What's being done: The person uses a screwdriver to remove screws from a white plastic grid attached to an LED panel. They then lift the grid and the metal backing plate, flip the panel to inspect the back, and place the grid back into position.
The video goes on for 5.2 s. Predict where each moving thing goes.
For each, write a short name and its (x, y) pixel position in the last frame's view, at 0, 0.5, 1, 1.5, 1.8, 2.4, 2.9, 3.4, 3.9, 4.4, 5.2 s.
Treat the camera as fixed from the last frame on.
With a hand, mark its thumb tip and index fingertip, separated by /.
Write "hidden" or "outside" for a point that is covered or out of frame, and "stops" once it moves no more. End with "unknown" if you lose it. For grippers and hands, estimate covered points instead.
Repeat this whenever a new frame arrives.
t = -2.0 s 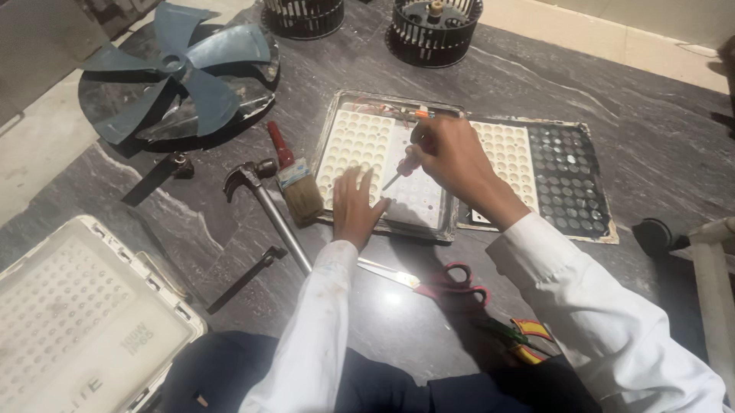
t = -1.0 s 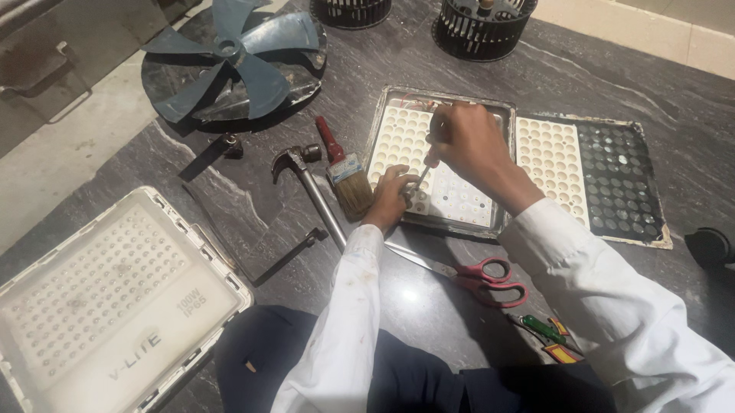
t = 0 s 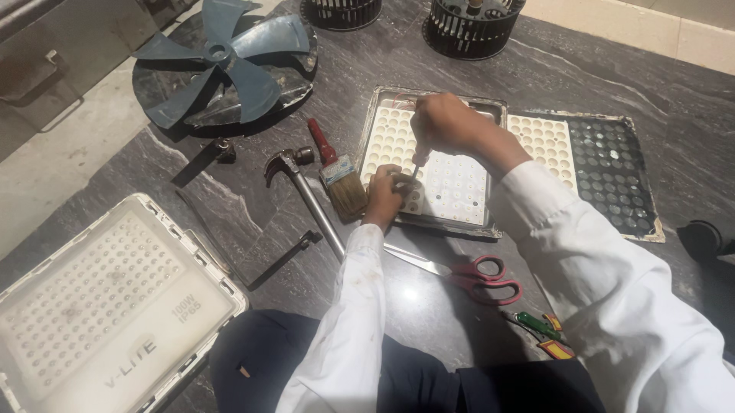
red-handled screwdriver: (421, 154) (419, 154) (423, 154) (430, 157) (429, 158) (429, 156) (430, 158) (432, 157) (431, 158) (446, 154) (536, 141)
left hand: (413, 187)/(416, 179) (416, 189)/(408, 169) (423, 184)/(418, 168) (407, 196)/(422, 179) (403, 196)/(423, 178) (407, 192)/(426, 173) (403, 183)/(417, 165) (408, 195)/(425, 179) (411, 190)/(420, 173) (418, 194)/(421, 186) (470, 161)/(463, 158)
right hand: (415, 150)/(419, 140) (415, 159)/(415, 148) (423, 161)/(431, 131) (430, 131)/(443, 139) (426, 148)/(440, 138) (420, 162)/(432, 120) (414, 128)/(434, 121) (432, 163)/(446, 144) (440, 153)/(445, 144) (459, 136)/(458, 131) (563, 125)/(560, 119)

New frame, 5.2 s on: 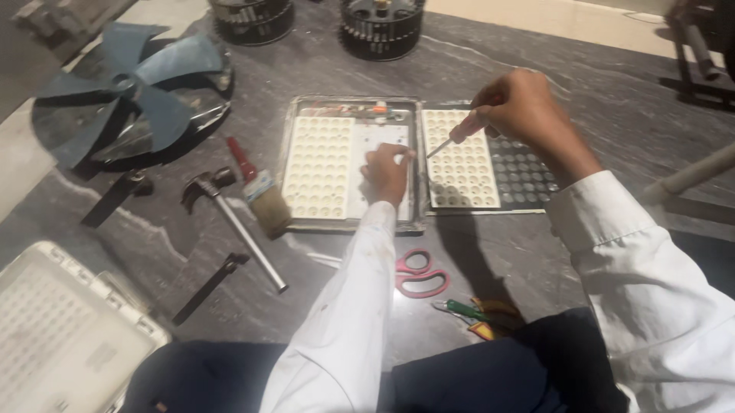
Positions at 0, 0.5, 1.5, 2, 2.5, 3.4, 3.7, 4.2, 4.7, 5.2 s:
red-handled screwdriver: (462, 131) (483, 143) (348, 161) (340, 162) (331, 166) (330, 164) (328, 156) (332, 168) stops
left hand: (411, 157)/(404, 155) (442, 168)/(438, 154) (312, 180)/(315, 171) (333, 194)/(340, 190) (327, 193)/(335, 189) (334, 190)/(328, 169) (344, 189)/(332, 168) (346, 191)/(330, 177) (343, 198)/(326, 176) (318, 196)/(316, 173)
right hand: (482, 112)/(480, 107) (494, 136)/(498, 129) (357, 146)/(356, 143) (349, 146)/(346, 140) (332, 161)/(327, 163) (327, 165)/(327, 133) (320, 175)/(310, 132) (324, 155)/(340, 159) (331, 162)/(336, 153) (329, 144)/(337, 113)

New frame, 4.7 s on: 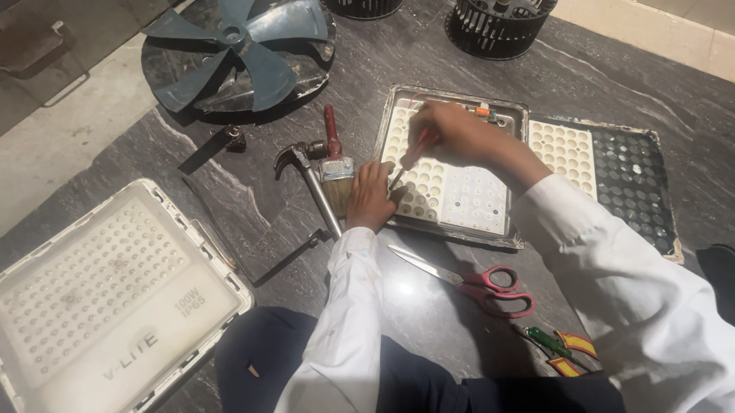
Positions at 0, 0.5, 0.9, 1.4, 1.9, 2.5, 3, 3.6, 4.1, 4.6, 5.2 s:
red-handled screwdriver: (411, 156) (411, 157) (408, 158) (404, 155) (406, 157) (393, 155) (395, 155) (405, 160) (413, 155) (433, 151) (504, 153)
left hand: (403, 190)/(392, 164) (379, 183)/(383, 159) (374, 183)/(379, 163) (384, 173)/(373, 166) (387, 173)/(369, 161) (385, 172)/(368, 163) (375, 172)/(372, 167) (374, 173)/(376, 167) (376, 171)/(375, 169) (379, 170)/(380, 159) (460, 179)/(452, 157)
right hand: (410, 153)/(415, 145) (408, 133)/(423, 104) (410, 138)/(423, 145) (397, 151)/(399, 136) (401, 138)/(417, 128) (393, 163)/(393, 159) (393, 166)/(375, 130) (408, 132)/(420, 134) (421, 133)/(421, 129) (452, 124)/(453, 120) (526, 133)/(526, 129)

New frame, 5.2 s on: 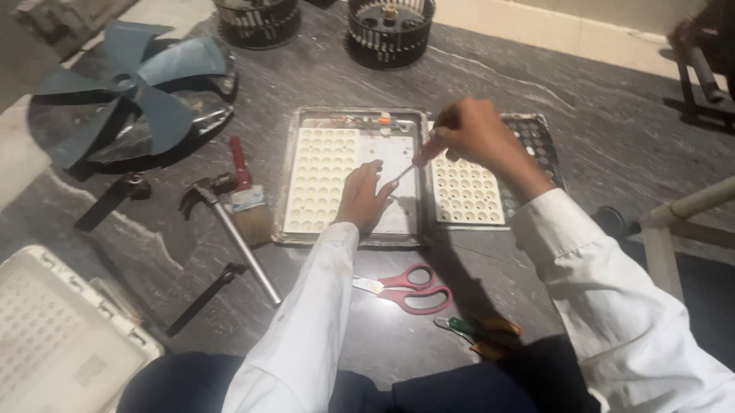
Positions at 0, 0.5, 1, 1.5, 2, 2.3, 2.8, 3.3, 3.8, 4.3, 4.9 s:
red-handled screwdriver: (424, 155) (463, 157) (489, 144) (412, 149) (373, 148) (371, 148) (361, 148) (359, 141) (368, 141) (368, 142) (355, 143)
metal-framed LED panel with white plastic grid: (355, 176) (355, 176) (355, 176) (356, 177) (369, 202) stops
left hand: (393, 185)/(382, 165) (428, 182)/(429, 172) (447, 187)/(450, 180) (355, 175)/(338, 153) (353, 191)/(344, 189) (349, 191)/(348, 168) (342, 191)/(353, 175) (347, 191)/(351, 178) (355, 192)/(353, 173) (360, 198)/(354, 181) (362, 197)/(345, 168)
right hand: (438, 133)/(439, 129) (485, 137)/(486, 134) (510, 120)/(513, 116) (426, 127)/(427, 128) (380, 134)/(383, 128) (387, 133)/(382, 126) (358, 140)/(353, 135) (348, 134)/(351, 115) (365, 124)/(374, 117) (365, 136)/(388, 113) (359, 140)/(353, 130)

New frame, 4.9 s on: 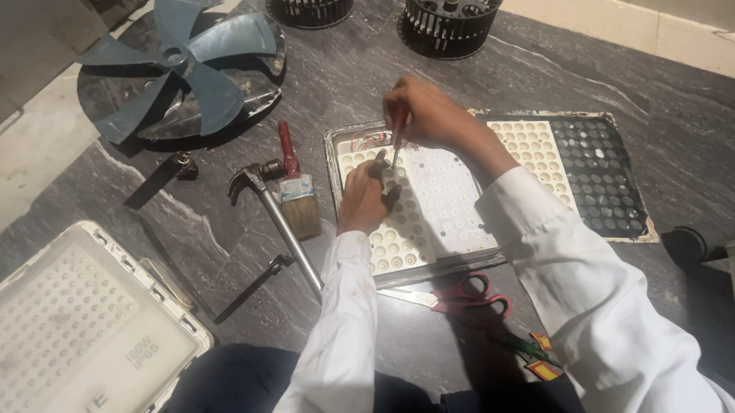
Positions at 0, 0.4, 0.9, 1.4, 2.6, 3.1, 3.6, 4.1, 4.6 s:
red-handled screwdriver: (399, 134) (401, 137) (402, 136) (405, 135) (412, 135) (414, 139) (412, 133) (415, 139) (414, 139)
left hand: (397, 190)/(382, 158) (399, 190)/(382, 154) (400, 189)/(381, 156) (400, 192)/(386, 174) (391, 181)/(391, 178) stops
right hand: (403, 131)/(397, 120) (395, 142)/(393, 127) (398, 109)/(411, 94) (400, 121)/(415, 104) (416, 124)/(431, 105) (415, 134)/(428, 131) (405, 130)/(397, 105) (415, 123)/(429, 113) (418, 124)/(424, 129)

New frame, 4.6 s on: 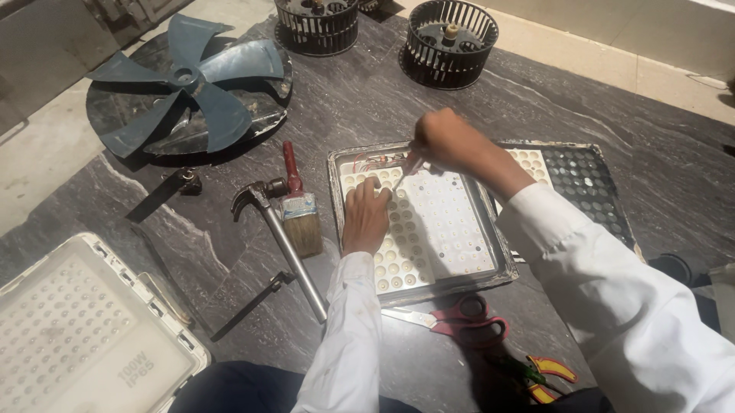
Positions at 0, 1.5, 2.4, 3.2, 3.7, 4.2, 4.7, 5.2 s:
red-handled screwdriver: (411, 163) (417, 161) (401, 156) (386, 166) (371, 164) (373, 165) (372, 162) (378, 161)
left hand: (383, 202)/(387, 197) (386, 195)/(376, 187) (364, 196)/(356, 170) (351, 199)/(360, 178) (346, 183)/(349, 179) (358, 197)/(359, 184) (369, 199)/(344, 169) (372, 200)/(364, 191)
right hand: (416, 149)/(422, 154) (425, 144)/(433, 148) (421, 136)/(423, 133) (397, 154)/(391, 144) (365, 168)/(349, 127) (368, 147)/(378, 141) (367, 149)/(370, 139) (369, 141)/(380, 141)

